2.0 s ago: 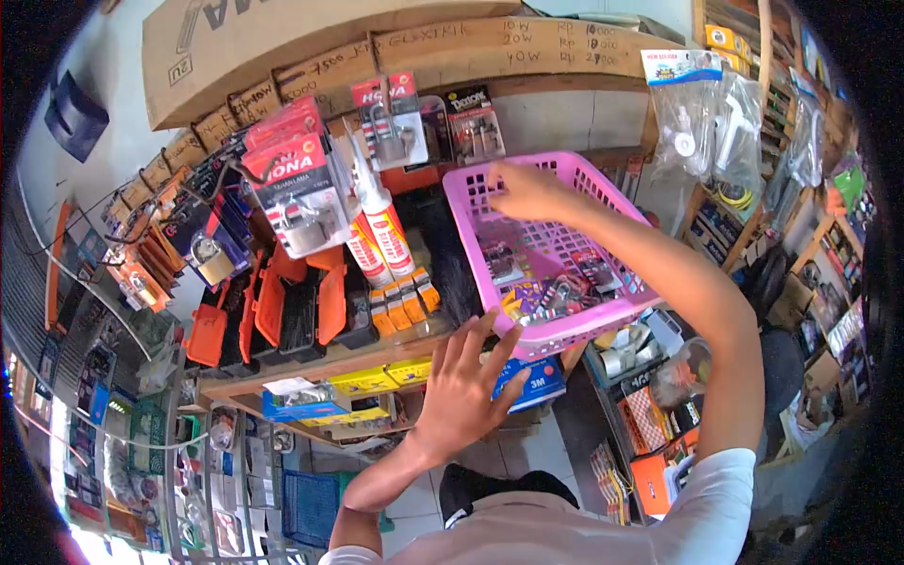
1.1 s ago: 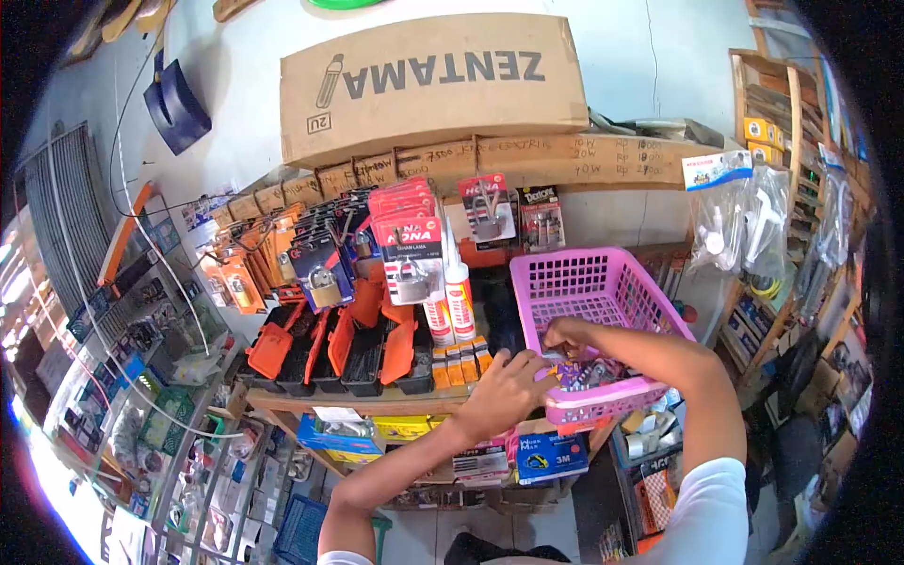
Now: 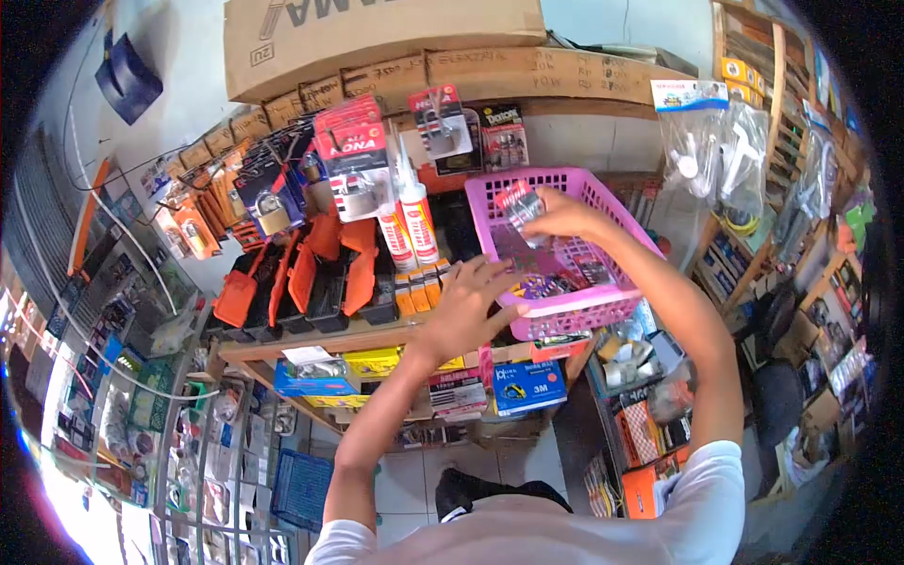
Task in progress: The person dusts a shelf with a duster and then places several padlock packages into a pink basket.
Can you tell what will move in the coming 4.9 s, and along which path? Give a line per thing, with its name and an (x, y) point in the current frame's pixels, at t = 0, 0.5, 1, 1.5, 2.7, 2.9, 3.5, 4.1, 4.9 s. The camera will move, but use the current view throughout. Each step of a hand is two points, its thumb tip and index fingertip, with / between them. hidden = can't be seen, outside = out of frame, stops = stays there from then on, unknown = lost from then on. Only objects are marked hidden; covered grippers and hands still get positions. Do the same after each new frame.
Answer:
black feather duster with pink handle: (458, 233) (458, 233) (472, 287) (475, 341) (440, 386) (443, 376) (450, 373) (462, 362) (474, 351)
red HONA padlock package: (521, 210) (469, 364) (400, 418) (382, 366) (392, 348) (393, 345) (404, 338) (416, 330) (408, 345)
left hand: (518, 307)/(514, 278) (451, 376)/(462, 352) (374, 412)/(392, 395) (353, 363)/(378, 339) (372, 328)/(401, 311) (370, 329)/(400, 311) (399, 329)/(413, 312) (382, 324)/(417, 302) (378, 338)/(404, 324)
right hand: (524, 237)/(519, 211) (475, 421)/(489, 325) (498, 363)/(487, 359) (487, 440)/(480, 429) (496, 471)/(503, 474) (499, 466)/(502, 466) (507, 460)/(512, 462) (515, 451)/(517, 448) (514, 449)/(515, 450)

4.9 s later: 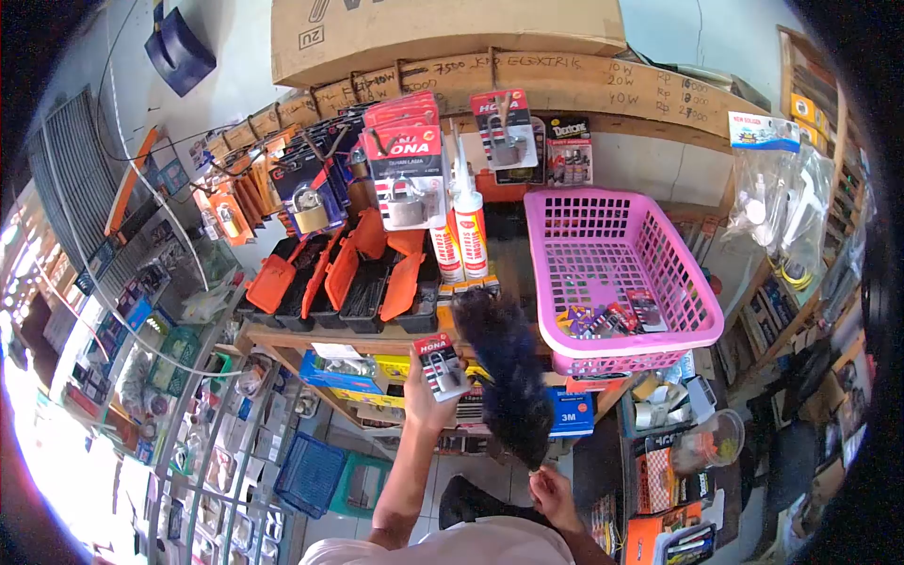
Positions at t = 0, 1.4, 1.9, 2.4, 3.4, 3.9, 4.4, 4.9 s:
black feather duster with pink handle: (508, 379) (454, 408) (456, 398) (514, 303) (512, 286) stops
red HONA padlock package: (441, 367) hidden hidden (437, 374) (546, 331) (506, 162) (503, 147) (502, 130)
left hand: (411, 350)/(441, 340) (459, 353)/(425, 328) (403, 358)/(427, 338) (399, 357)/(434, 339) (532, 311)/(532, 299) (513, 262)/(451, 158) (507, 282)/(463, 188) (490, 383)/(488, 293)
right hand: (529, 482)/(530, 483) (523, 496)/(523, 482) (517, 490)/(515, 488) (532, 388)/(525, 377) (519, 364)/(537, 326) (494, 181)/(486, 191) (496, 158)/(488, 180) (530, 181)/(533, 184)

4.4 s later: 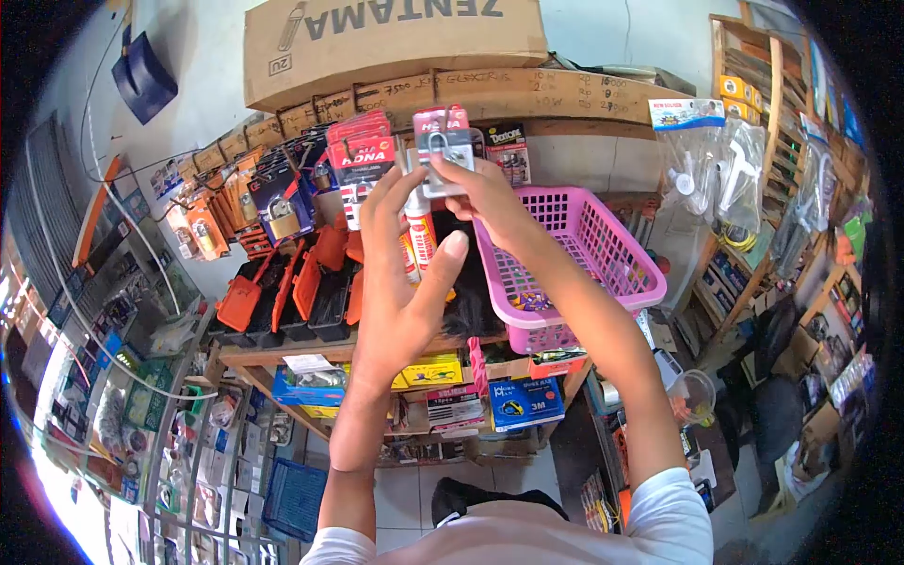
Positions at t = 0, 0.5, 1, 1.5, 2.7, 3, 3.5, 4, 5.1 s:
black feather duster with pink handle: (469, 299) (469, 299) (469, 299) (469, 299) (469, 299) (469, 299) (452, 274) (447, 345) (348, 413)
red HONA padlock package: (590, 284) (590, 284) (592, 283) (593, 283) (551, 199) (462, 405) (374, 395) (312, 378) (283, 403)
left hand: (456, 243)/(416, 178) (454, 336)/(443, 265) (515, 375)/(528, 328) (516, 373)/(517, 335) (489, 360)/(478, 309) (475, 433)/(501, 410) (367, 396)/(395, 389) (303, 385)/(329, 364) (281, 404)/(294, 385)
right hand: (440, 159)/(435, 180) (471, 180)/(474, 184) (580, 293)/(577, 278) (595, 296)/(581, 277) (552, 222)/(555, 217) (468, 401)/(465, 389) (482, 352)/(465, 360) (470, 476)/(468, 462) (455, 491)/(447, 471)

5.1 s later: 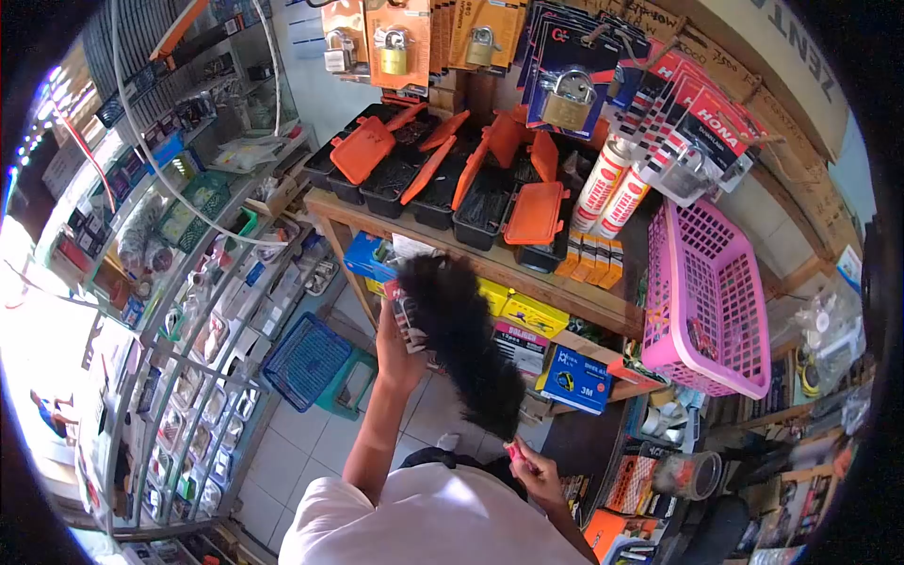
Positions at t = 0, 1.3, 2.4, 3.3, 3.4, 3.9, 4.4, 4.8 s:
black feather duster with pink handle: (463, 346) (458, 357) (474, 349) (457, 359) (453, 364) (635, 309) (635, 270) (640, 272)
red HONA padlock package: (408, 321) (406, 330) (416, 321) (396, 328) (393, 329) (436, 323) (481, 354) (572, 348)
left hand: (383, 302)/(413, 287) (390, 305)/(414, 286) (400, 311)/(422, 295) (369, 313)/(411, 295) (374, 311)/(419, 292) (401, 306)/(435, 293) (472, 328)/(486, 334) (571, 317)/(582, 314)
right hand: (514, 463)/(515, 437) (520, 467)/(518, 445) (538, 467)/(531, 444) (523, 464)/(523, 442) (524, 464)/(524, 441) (600, 433)/(602, 406) (632, 366)/(616, 350) (578, 436)/(598, 418)

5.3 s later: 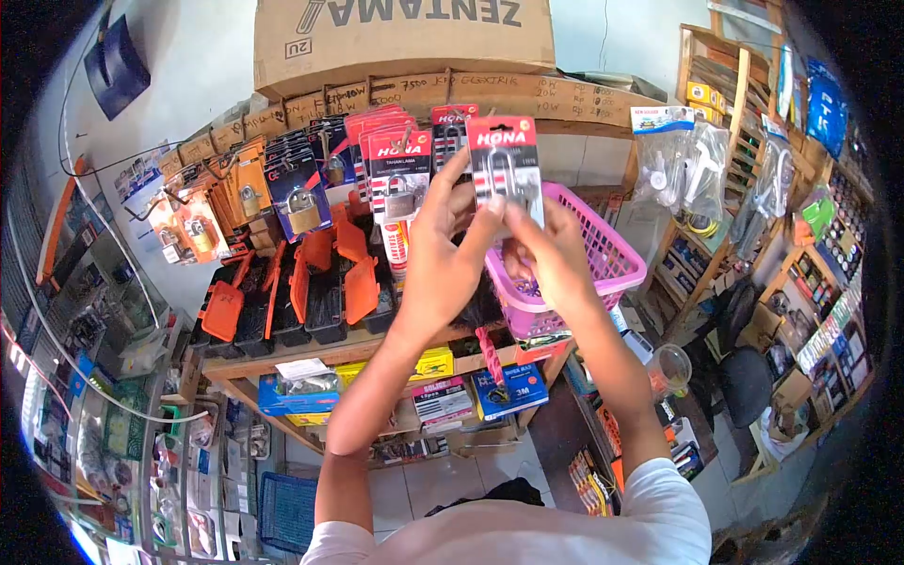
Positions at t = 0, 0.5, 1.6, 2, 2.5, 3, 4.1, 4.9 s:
black feather duster with pink handle: (480, 308) (480, 308) (480, 308) (480, 308) (480, 308) (480, 308) (386, 418) (383, 414)
red HONA padlock package: (506, 172) (482, 168) (464, 140) stops
red HONA padlock package: hidden hidden (559, 281) (541, 263) (516, 343) (431, 414) hidden hidden
left hand: (501, 205)/(473, 155) (493, 238)/(445, 173) (383, 420)/(394, 407) (384, 409)/(395, 400) (434, 399)/(452, 378) (421, 407)/(442, 403) (319, 401)/(345, 375) (341, 399)/(344, 380)
right hand: (512, 209)/(498, 210) (490, 187)/(478, 198) (554, 296)/(557, 283) (541, 255)/(539, 242) (529, 335)/(520, 317) (506, 362)/(508, 355) (484, 476)/(493, 480) (485, 472)/(478, 468)

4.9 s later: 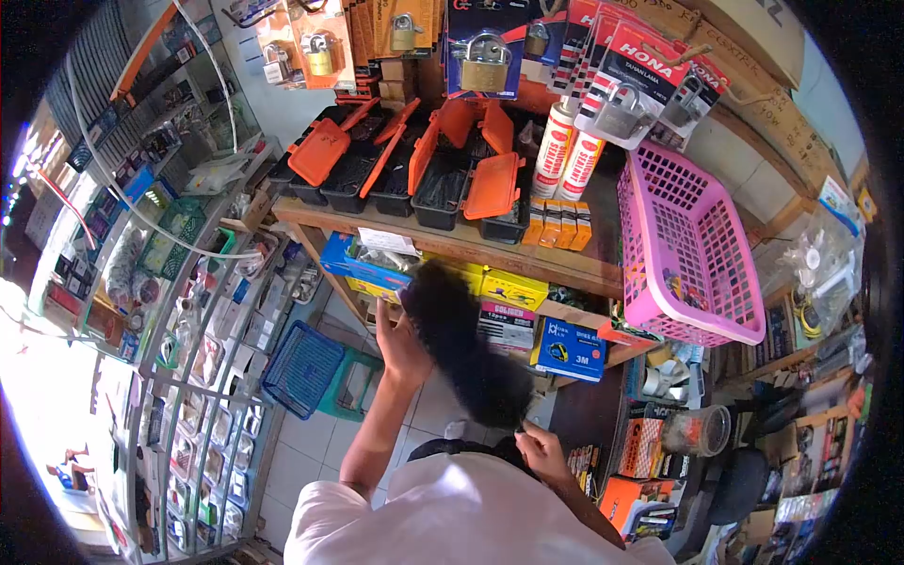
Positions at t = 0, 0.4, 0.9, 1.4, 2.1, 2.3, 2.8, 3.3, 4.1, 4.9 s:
black feather duster with pink handle: (466, 346) (469, 343) (478, 338) (468, 336) (489, 326) (481, 342) (466, 360) (470, 358) (500, 323) (464, 345)
red HONA padlock package: hidden hidden (446, 340) (450, 341) (456, 344) (436, 342) (417, 319) (399, 297) (405, 314) (399, 298)
left hand: (422, 301)/(431, 277) (400, 298)/(447, 280) (411, 301)/(460, 292) (431, 307)/(473, 300) (426, 309)/(470, 308) (402, 301)/(451, 294) (379, 300)/(437, 286) (371, 302)/(423, 283) (387, 302)/(408, 289) (373, 303)/(413, 277)
right hand: (518, 436)/(513, 427) (524, 428)/(528, 442) (523, 425)/(523, 438) (538, 409)/(542, 422) (543, 409)/(550, 430) (545, 417)/(554, 438) (548, 418)/(555, 437) (544, 428)/(553, 445) (558, 409)/(566, 433) (518, 430)/(523, 439)

